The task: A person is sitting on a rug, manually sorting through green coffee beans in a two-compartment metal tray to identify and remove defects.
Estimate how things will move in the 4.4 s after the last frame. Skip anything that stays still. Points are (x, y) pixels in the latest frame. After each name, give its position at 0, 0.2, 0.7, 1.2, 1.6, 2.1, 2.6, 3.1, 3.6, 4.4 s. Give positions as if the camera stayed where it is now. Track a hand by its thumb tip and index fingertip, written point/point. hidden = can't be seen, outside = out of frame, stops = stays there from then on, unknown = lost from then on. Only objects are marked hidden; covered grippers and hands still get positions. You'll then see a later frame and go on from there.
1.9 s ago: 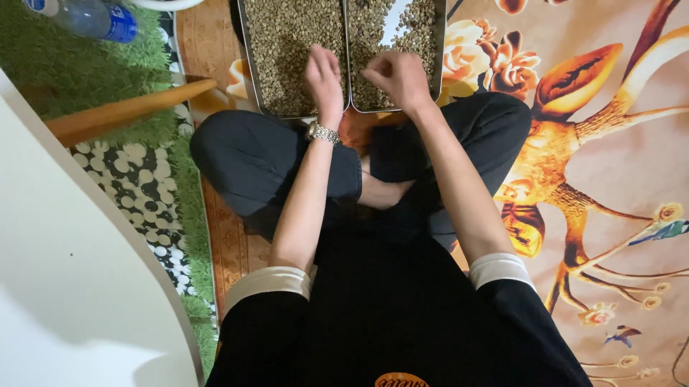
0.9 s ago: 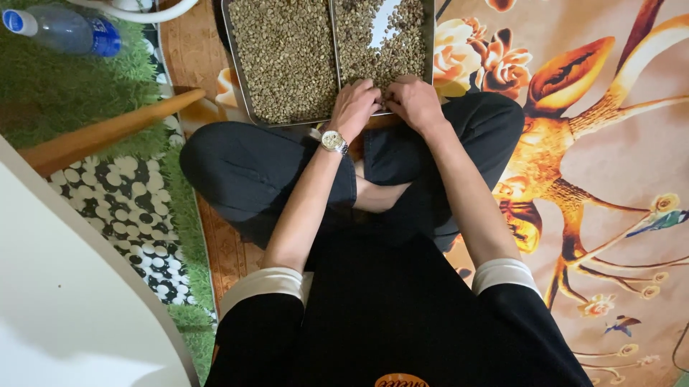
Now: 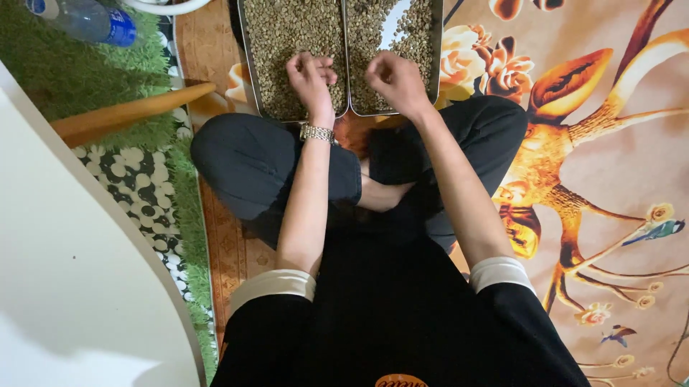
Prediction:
loose green coffee beans: (396, 43) (396, 43) (394, 55) (397, 58) (397, 54) (394, 53) (393, 50) (391, 45) (391, 45) (396, 51)
left hand: (309, 56)/(307, 50) (299, 59)/(302, 53) (367, 78)/(369, 73) (364, 83)/(366, 66) (366, 82)/(366, 69) (365, 83)/(368, 70) (363, 67)/(358, 55) (291, 55)/(282, 48) (363, 57)/(364, 49) (381, 80)/(380, 72)
right hand: (370, 78)/(370, 76) (350, 58)/(353, 60) (400, 100)/(399, 89) (400, 98)/(401, 86) (390, 82)/(386, 75) (387, 83)/(387, 76) (395, 76)/(395, 72) (359, 72)/(362, 73) (407, 73)/(405, 75) (405, 73)/(404, 77)

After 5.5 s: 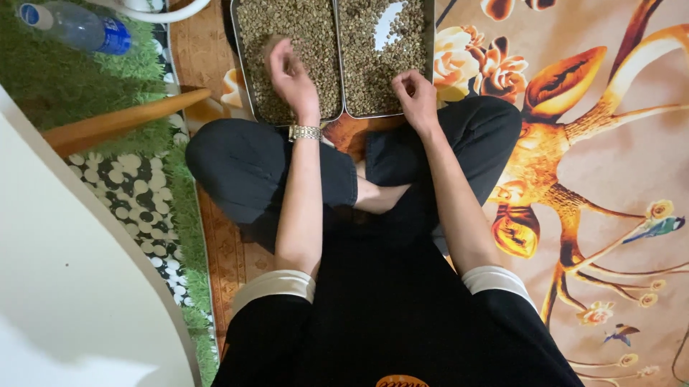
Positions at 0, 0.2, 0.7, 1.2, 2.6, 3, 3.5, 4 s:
left hand: (296, 58)/(291, 39) (327, 55)/(319, 33) (355, 82)/(358, 62) (360, 82)/(360, 80) (363, 85)/(367, 74) (364, 85)/(367, 79) (364, 85)/(366, 81) (307, 55)/(288, 41)

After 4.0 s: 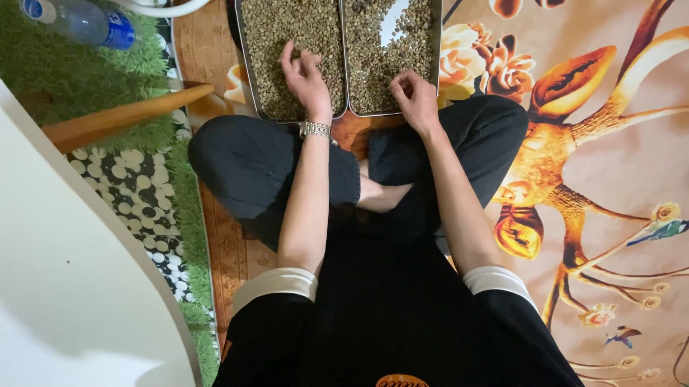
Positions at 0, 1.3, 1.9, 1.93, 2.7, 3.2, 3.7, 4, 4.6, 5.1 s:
loose green coffee beans: (391, 54) (394, 55) (395, 52) (395, 53) (394, 42) (393, 44) (396, 44) (398, 45) (380, 41) (392, 41)
left hand: (308, 52)/(289, 38) (353, 65)/(357, 64) (359, 70)/(359, 66) (359, 69)/(358, 67) (357, 67)/(360, 67) (365, 75)/(366, 76) (387, 109)/(387, 95) (388, 104)/(387, 98) (323, 73)/(319, 67) (373, 89)/(367, 77)
right hand: (393, 86)/(394, 85) (372, 89)/(368, 82) (415, 94)/(417, 90) (414, 96)/(416, 92) (400, 96)/(406, 88) (397, 102)/(402, 95) (389, 100)/(387, 96) (390, 95)/(386, 95) (391, 96)/(397, 84) (389, 88)/(392, 85)

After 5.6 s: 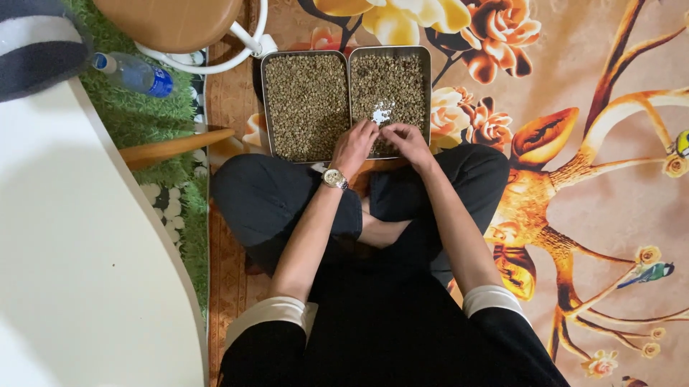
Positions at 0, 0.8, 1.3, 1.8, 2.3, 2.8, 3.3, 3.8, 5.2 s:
left hand: (378, 133)/(374, 131) (360, 124)/(358, 118) (362, 122)/(361, 116) (362, 121)/(362, 116) (364, 123)/(363, 117) (365, 125)/(365, 120) (374, 139)/(372, 128) (372, 131)/(371, 127) (354, 108)/(354, 99)
right hand: (380, 132)/(379, 133) (383, 133)/(383, 125) (384, 139)/(391, 125) (381, 136)/(383, 129) (383, 135)/(382, 130) (385, 134)/(385, 129) (369, 133)/(370, 128) (374, 128)/(372, 127) (408, 83)/(406, 78)

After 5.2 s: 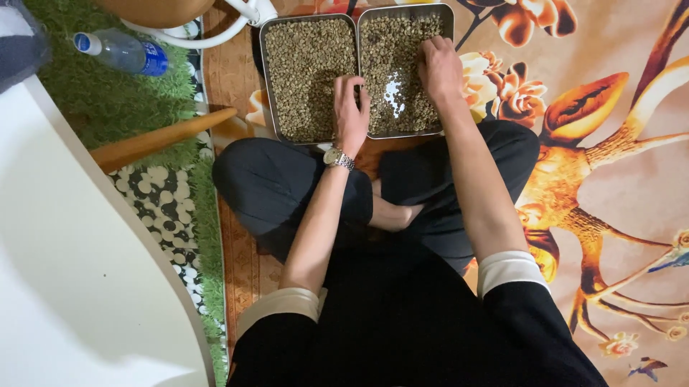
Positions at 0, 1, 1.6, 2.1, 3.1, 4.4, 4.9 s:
left hand: (364, 91)/(364, 82) (381, 104)/(376, 83) (375, 108)/(377, 104) (336, 79)/(334, 78) (360, 88)/(356, 79) (343, 77)/(348, 97) (351, 79)/(350, 101)
right hand: (426, 59)/(424, 53) (392, 85)/(392, 80) (379, 105)/(380, 103) (396, 101)/(394, 97) (411, 62)/(407, 61) (398, 94)/(397, 75) (397, 86)/(397, 81)

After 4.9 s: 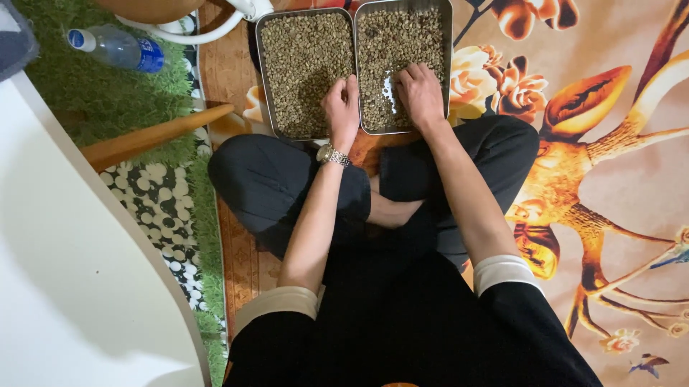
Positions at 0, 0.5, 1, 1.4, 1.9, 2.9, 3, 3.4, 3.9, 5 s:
left hand: (354, 78)/(353, 100) (355, 79)/(354, 101) (360, 85)/(357, 104) (374, 102)/(369, 92) (370, 101)/(368, 85) (381, 112)/(375, 105) (381, 113)/(378, 106) (367, 124)/(367, 116) (254, 168)/(254, 155) (441, 180)/(437, 167)
right hand: (400, 85)/(400, 79) (396, 84)/(395, 79) (396, 82)/(396, 83) (341, 93)/(338, 87) (335, 120)/(342, 105) (380, 90)/(374, 97) (388, 91)/(377, 97) (453, 104)/(435, 103) (531, 130)/(522, 145) (409, 172)/(405, 129)

